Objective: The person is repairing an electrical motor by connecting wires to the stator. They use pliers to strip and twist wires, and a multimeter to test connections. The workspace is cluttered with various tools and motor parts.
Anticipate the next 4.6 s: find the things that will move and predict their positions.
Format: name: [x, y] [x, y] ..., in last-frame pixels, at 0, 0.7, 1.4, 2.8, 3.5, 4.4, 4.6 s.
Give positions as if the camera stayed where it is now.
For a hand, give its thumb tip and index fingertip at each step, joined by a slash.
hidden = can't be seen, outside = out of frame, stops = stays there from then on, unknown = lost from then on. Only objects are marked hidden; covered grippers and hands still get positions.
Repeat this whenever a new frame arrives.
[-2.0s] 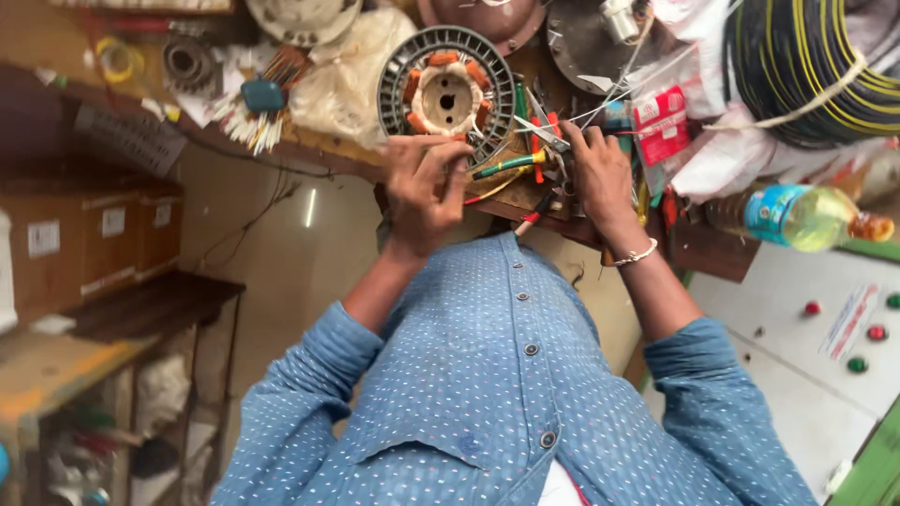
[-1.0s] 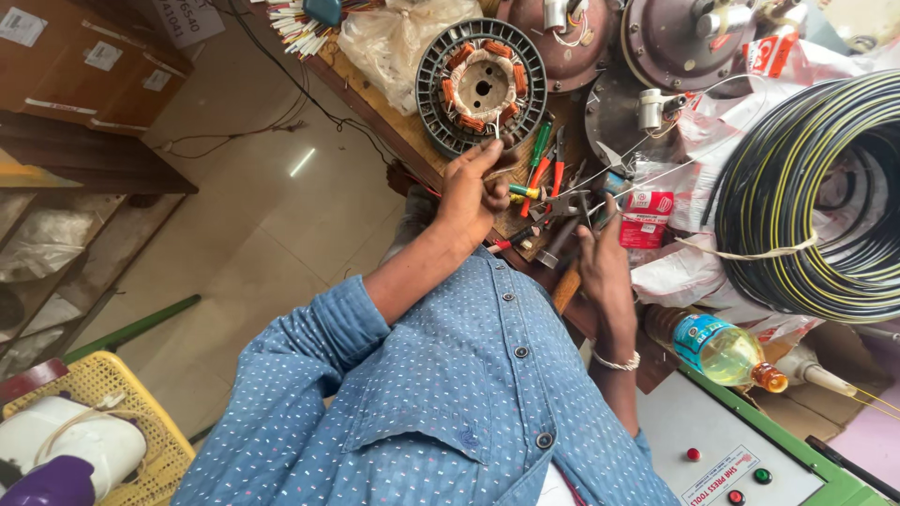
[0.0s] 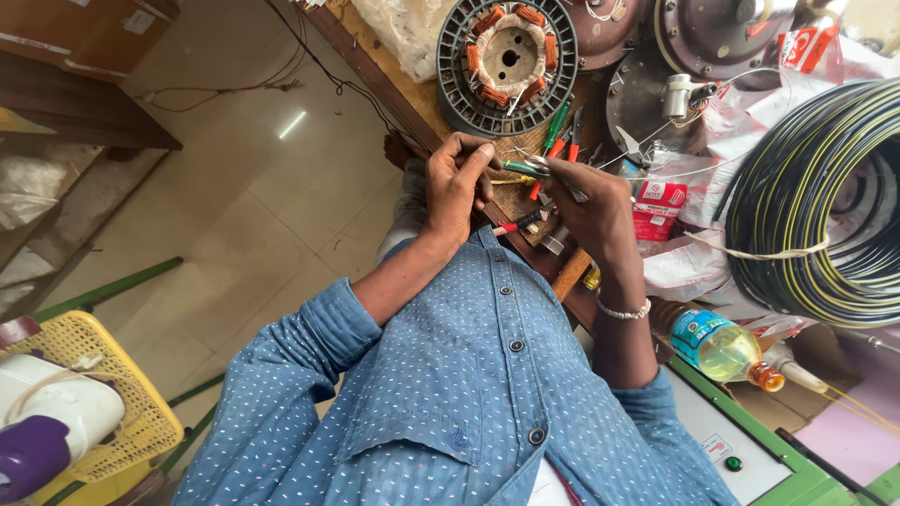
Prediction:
small steel scissors: [546, 169] [522, 150] [532, 162] [529, 146] [516, 157] [571, 154] [536, 144]
left hand: [488, 146]/[489, 152] [493, 157]/[492, 164] [486, 170]/[485, 177] [481, 150]/[492, 163] [473, 166]/[487, 175] [481, 141]/[482, 144] [481, 150]/[491, 162]
right hand: [549, 183]/[545, 157] [534, 163]/[531, 150] [535, 175]/[531, 161] [522, 154]/[520, 140] [516, 162]/[512, 148] [562, 168]/[561, 161] [529, 154]/[529, 142]

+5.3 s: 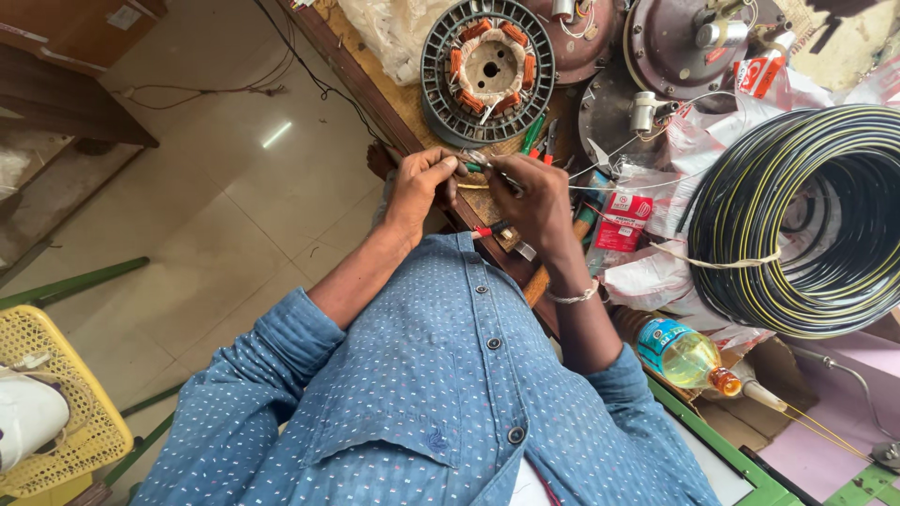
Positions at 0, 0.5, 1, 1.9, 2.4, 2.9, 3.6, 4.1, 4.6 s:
small steel scissors: [492, 169] [476, 167] [544, 152] [495, 143] [510, 157] [581, 169] [576, 195] stops
left hand: [453, 159]/[462, 173] [447, 162]/[456, 177] [465, 154]/[490, 123] [454, 155]/[465, 166] [458, 159]/[460, 165] [466, 189]/[460, 190] [525, 392]/[531, 378] unknown
right hand: [491, 168]/[488, 161] [487, 169]/[485, 155] [537, 162]/[534, 152] [496, 159]/[492, 143] [501, 166]/[501, 150] [575, 182]/[580, 171] [782, 460]/[791, 455] [721, 473]/[729, 463] [675, 406]/[688, 393]

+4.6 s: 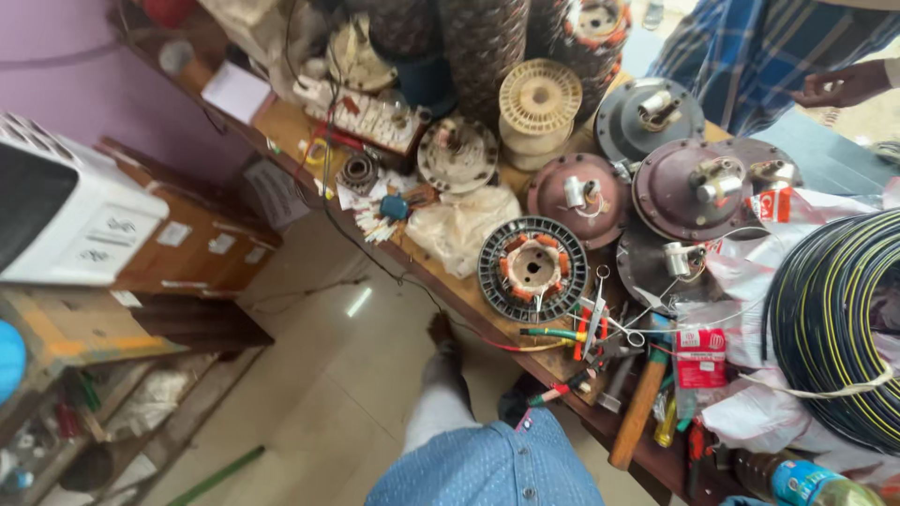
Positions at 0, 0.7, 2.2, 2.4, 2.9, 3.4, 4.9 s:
bundle of colored wires with white sleeves: [387, 215] [387, 215] [360, 204] [375, 192] [374, 179] [359, 199] [359, 199]
red and yellow lead wire with white sleeve: hidden hidden hidden hidden [347, 201] [341, 198] [416, 307]
left hand: outside/[199, 494] outside [327, 190]/[333, 171] [339, 190]/[355, 162] [355, 187]/[364, 171] [346, 200]/[357, 186] [422, 304]/[433, 314]
right hand: [621, 437]/[620, 419] [358, 263]/[352, 254] [369, 189]/[369, 183] [384, 184]/[384, 174] [347, 187]/[348, 174] [308, 189]/[304, 171] [440, 296]/[439, 285]

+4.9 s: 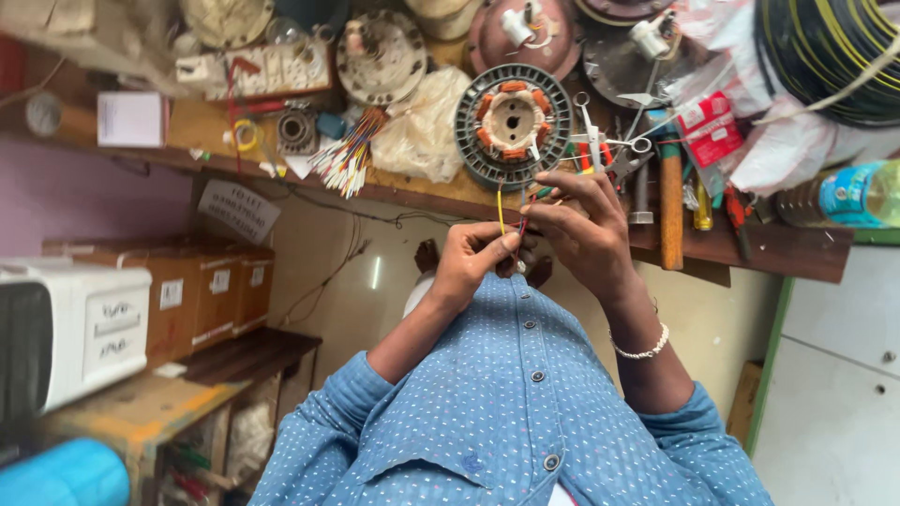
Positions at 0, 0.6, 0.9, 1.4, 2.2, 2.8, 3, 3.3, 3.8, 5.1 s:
copper-wound stator on round black slotted holder: [513, 122] [513, 122] [513, 122] [559, 134] [545, 130] stops
red and yellow lead wire with white sleeve: [512, 242] [473, 215] [519, 220] [517, 231] [546, 258] [532, 221] [509, 223] [505, 216] [515, 228] [553, 207]
left hand: [513, 234]/[528, 237] [429, 161]/[437, 161] [459, 141]/[457, 133] [518, 100]/[515, 104] [547, 163]/[559, 142] [525, 233]/[530, 222] [511, 218]/[522, 206] [498, 197]/[504, 191] [522, 213]/[528, 203] [599, 142]/[602, 131]
right hand: [536, 217]/[533, 206] [575, 251]/[567, 233] [565, 254]/[569, 246] [589, 255]/[589, 251] [578, 250]/[583, 254] [549, 228]/[548, 221] [559, 186]/[561, 187] [595, 310]/[576, 291] [648, 210]/[648, 199] [632, 147]/[633, 147]

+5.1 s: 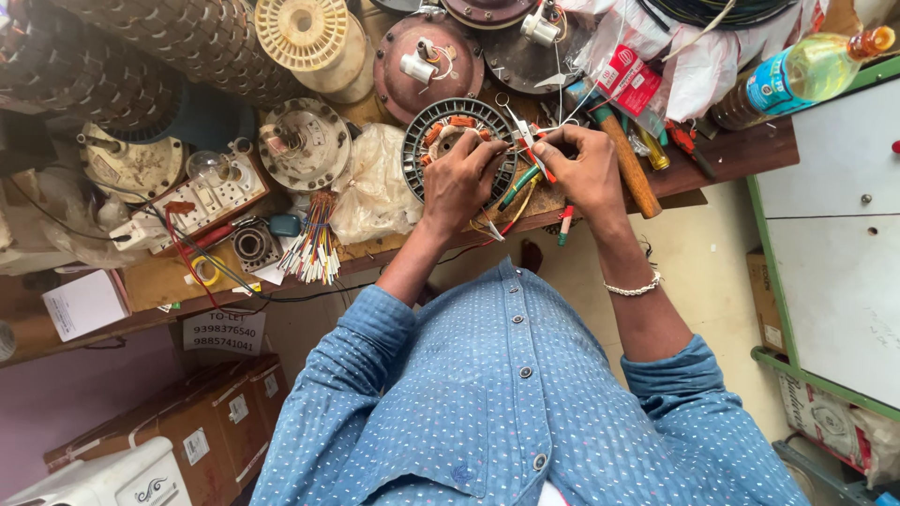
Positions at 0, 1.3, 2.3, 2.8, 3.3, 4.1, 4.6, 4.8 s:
right hand: [538, 146]/[540, 144] [531, 152]/[538, 149] [517, 129]/[523, 120] [523, 134]/[526, 128] [524, 135]/[528, 128] [519, 139]/[524, 131] stops

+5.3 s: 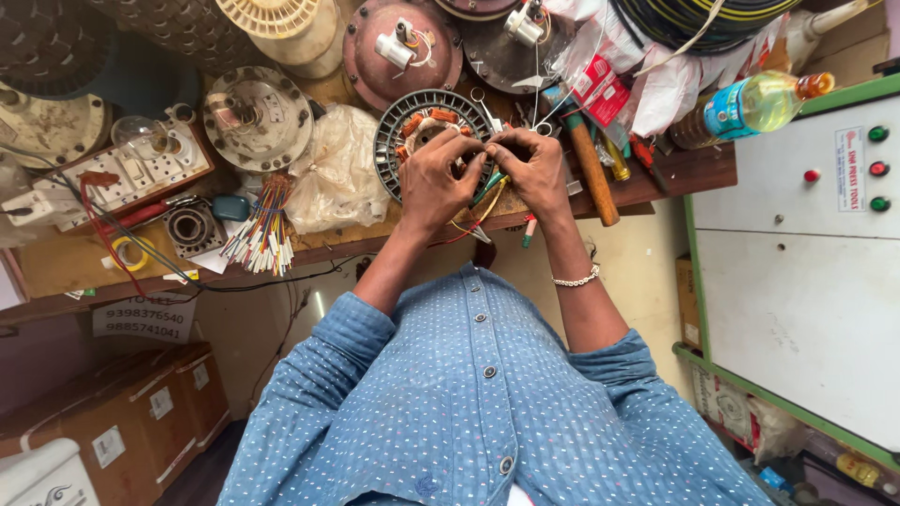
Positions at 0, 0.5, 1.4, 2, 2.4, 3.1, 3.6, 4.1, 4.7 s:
red and yellow lead wire with white sleeve: [478, 232] [473, 232] [458, 233] [460, 231] [488, 223] [490, 216] [492, 211] [488, 221] [495, 222]
left hand: [481, 156]/[477, 148] [480, 157]/[481, 143] [477, 156]/[475, 142] [472, 156]/[472, 141] [477, 147]/[468, 145] [472, 141]/[466, 142] [471, 140]/[468, 135] [475, 148]/[471, 142] [477, 146]/[469, 139]
right hand: [491, 149]/[489, 145] [488, 143]/[489, 136] [489, 136]/[491, 130] [481, 145]/[484, 140] [503, 145]/[497, 124] [489, 168]/[488, 134] [494, 146]/[488, 123] [497, 145]/[497, 142] [505, 139]/[515, 131]

